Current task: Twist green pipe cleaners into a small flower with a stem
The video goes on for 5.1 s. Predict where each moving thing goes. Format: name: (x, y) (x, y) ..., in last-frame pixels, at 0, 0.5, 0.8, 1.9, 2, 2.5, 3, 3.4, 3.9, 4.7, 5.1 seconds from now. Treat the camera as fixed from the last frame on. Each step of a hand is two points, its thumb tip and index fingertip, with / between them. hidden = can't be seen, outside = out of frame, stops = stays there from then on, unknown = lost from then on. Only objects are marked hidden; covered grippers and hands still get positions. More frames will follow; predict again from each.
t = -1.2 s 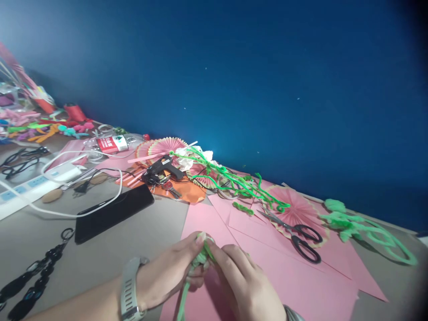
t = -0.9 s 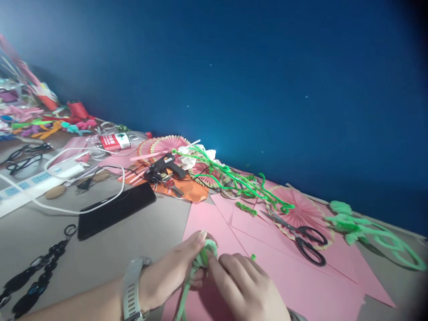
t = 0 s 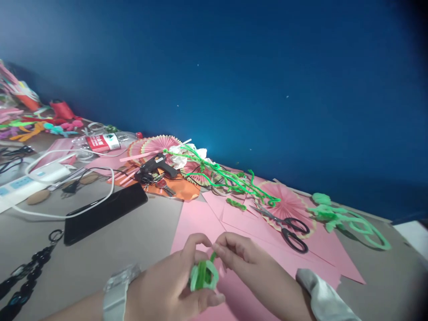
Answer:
light green pipe cleaner flower with stem: (203, 276) (196, 267) (193, 253) (198, 279) (199, 279) (191, 270) (193, 268) (195, 260) (203, 249) (202, 256) (199, 262)
left hand: (221, 289)/(217, 252) (206, 275)/(208, 270) (201, 272)/(202, 258) (223, 292)/(210, 271) (218, 287)/(207, 266) (200, 279)/(207, 276) (201, 236)/(200, 256) (202, 229)/(202, 256) (204, 239)/(216, 247) (202, 240)/(212, 260) (199, 237)/(205, 265)
right hand: (214, 243)/(215, 263) (216, 265)/(200, 259) (207, 268)/(193, 242) (213, 265)/(210, 272) (213, 263)/(210, 270) (204, 272)/(189, 262) (195, 284)/(194, 252) (203, 267)/(197, 239) (209, 258)/(206, 235) (200, 271)/(196, 239) (205, 264)/(193, 235)

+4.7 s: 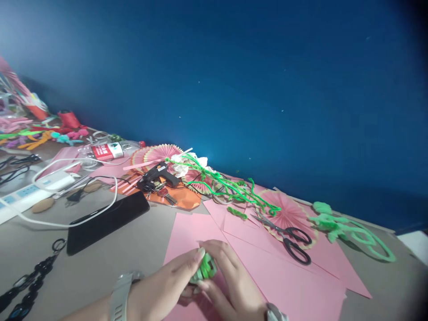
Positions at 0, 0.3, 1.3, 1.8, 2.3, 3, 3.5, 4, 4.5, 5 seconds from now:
light green pipe cleaner flower with stem: (204, 267) (200, 274) (201, 272) (199, 259) (196, 254) (194, 248) (176, 227) (152, 203) (167, 220) (188, 245)
bright green pipe cleaner: hidden hidden hidden hidden hidden (250, 202) (196, 254) (190, 231) (207, 242) (201, 272)
left hand: (203, 250)/(214, 272) (201, 247)/(206, 277) (201, 252)/(207, 273) (198, 240)/(195, 264) (200, 234)/(191, 259) (193, 228)/(193, 258) (180, 216)/(176, 235) (160, 199)/(153, 207) (174, 207)/(167, 225) (186, 226)/(188, 262)
right hand: (202, 283)/(198, 250) (206, 276)/(195, 246) (208, 262)/(209, 266) (228, 242)/(220, 237) (256, 191)/(257, 188) (255, 205)/(247, 212) (202, 250)/(202, 265) (221, 249)/(226, 265) (240, 251)/(229, 240) (205, 274)/(205, 280)

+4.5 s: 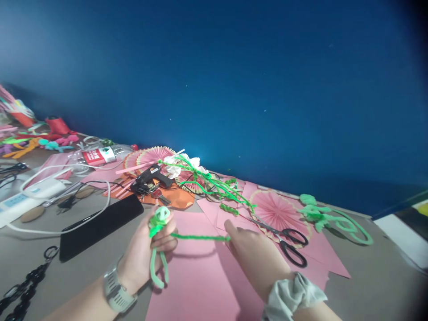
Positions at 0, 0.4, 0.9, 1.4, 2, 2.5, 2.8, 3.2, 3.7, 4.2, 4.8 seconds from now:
light green pipe cleaner flower with stem: (160, 219) (181, 242) (177, 240) (184, 246) (192, 254) (189, 249) (189, 249) (189, 249) (192, 252) (189, 251) (185, 251)
bright green pipe cleaner: (199, 238) (194, 267) (192, 267) (197, 295) (199, 301) (200, 298) (200, 291) (199, 291) (205, 293) (205, 287) (202, 309)
left hand: (166, 207)/(159, 224) (179, 224)/(181, 258) (176, 221)/(193, 252) (184, 227)/(183, 260) (190, 239)/(195, 248) (187, 234)/(193, 236) unknown
right hand: (231, 245)/(221, 235) (197, 268)/(198, 274) (198, 264)/(198, 283) (190, 268)/(189, 293) (196, 264)/(203, 267) (202, 257)/(199, 257) (202, 252)/(201, 255) (201, 261)/(197, 262) (194, 260)/(199, 261) (198, 248)/(202, 257) (200, 252)/(202, 262)

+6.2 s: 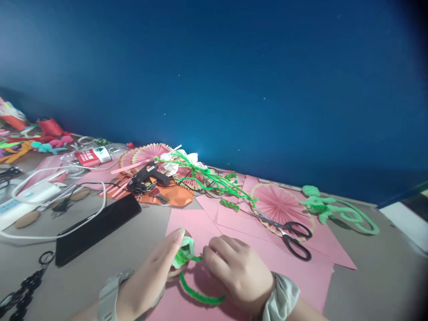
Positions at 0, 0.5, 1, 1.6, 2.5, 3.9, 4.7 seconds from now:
light green pipe cleaner flower with stem: (183, 251) (173, 246) (182, 243) (185, 249) (187, 256) (186, 291) (192, 260)
bright green pipe cleaner: (200, 298) (192, 288) (194, 282) (201, 298) (202, 271) (207, 283) (189, 262)
left hand: (179, 233)/(188, 231) (168, 228)/(180, 232) (177, 230)/(184, 239) (185, 227)/(186, 260) (188, 242)/(195, 259) (186, 261)/(193, 284) (200, 262)/(203, 272)
right hand: (211, 258)/(203, 260) (200, 248)/(200, 276) (206, 251)/(209, 265) (196, 257)/(197, 260) (199, 270)/(195, 266) (205, 254)/(220, 269) (205, 270)/(192, 270)

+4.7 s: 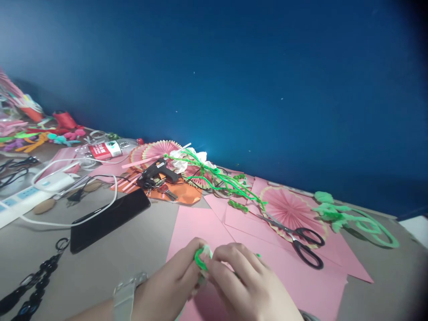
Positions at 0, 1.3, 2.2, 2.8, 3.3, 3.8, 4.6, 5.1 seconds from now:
light green pipe cleaner flower with stem: (203, 259) (196, 254) (207, 271) (209, 289) (206, 285) (200, 261) (193, 254) (195, 272)
bright green pipe cleaner: (199, 260) (227, 263) (227, 254) (226, 264) (269, 269) (268, 301) (194, 265) (217, 269)
left hand: (211, 261)/(213, 271) (194, 233)/(202, 255) (218, 280)/(213, 262) (222, 315)/(216, 294) (215, 296)/(224, 294) (215, 272)/(207, 272) (198, 238)/(206, 252) (212, 286)/(210, 273)
right hand: (216, 269)/(203, 269) (211, 255)/(216, 267) (220, 252)/(218, 262) (216, 261)/(220, 275) (219, 274)/(215, 280) unknown

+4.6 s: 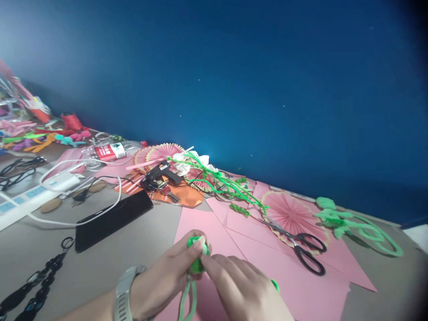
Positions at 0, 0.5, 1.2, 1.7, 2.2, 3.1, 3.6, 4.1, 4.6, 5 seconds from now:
light green pipe cleaner flower with stem: (197, 254) (199, 271) (202, 270) (202, 259) (202, 263) (200, 258) (199, 256) (196, 273) (202, 259) (203, 260)
bright green pipe cleaner: (197, 265) (220, 269) (199, 267) (202, 263) (202, 253) (205, 253) (200, 258) (195, 278) (203, 266) (203, 268)
left hand: (202, 238)/(209, 252) (216, 286)/(213, 273) (213, 278)/(211, 280) (210, 280)/(211, 267) (211, 263)/(214, 261) (202, 246)/(203, 253) unknown
right hand: (218, 269)/(203, 259) (221, 251)/(231, 271) (217, 277)/(204, 264) (224, 270)/(203, 241) (217, 256)/(200, 244) (217, 263)/(205, 253) (221, 269)/(205, 260) (206, 264)/(213, 269) (218, 260)/(209, 254) (208, 256)/(206, 258)

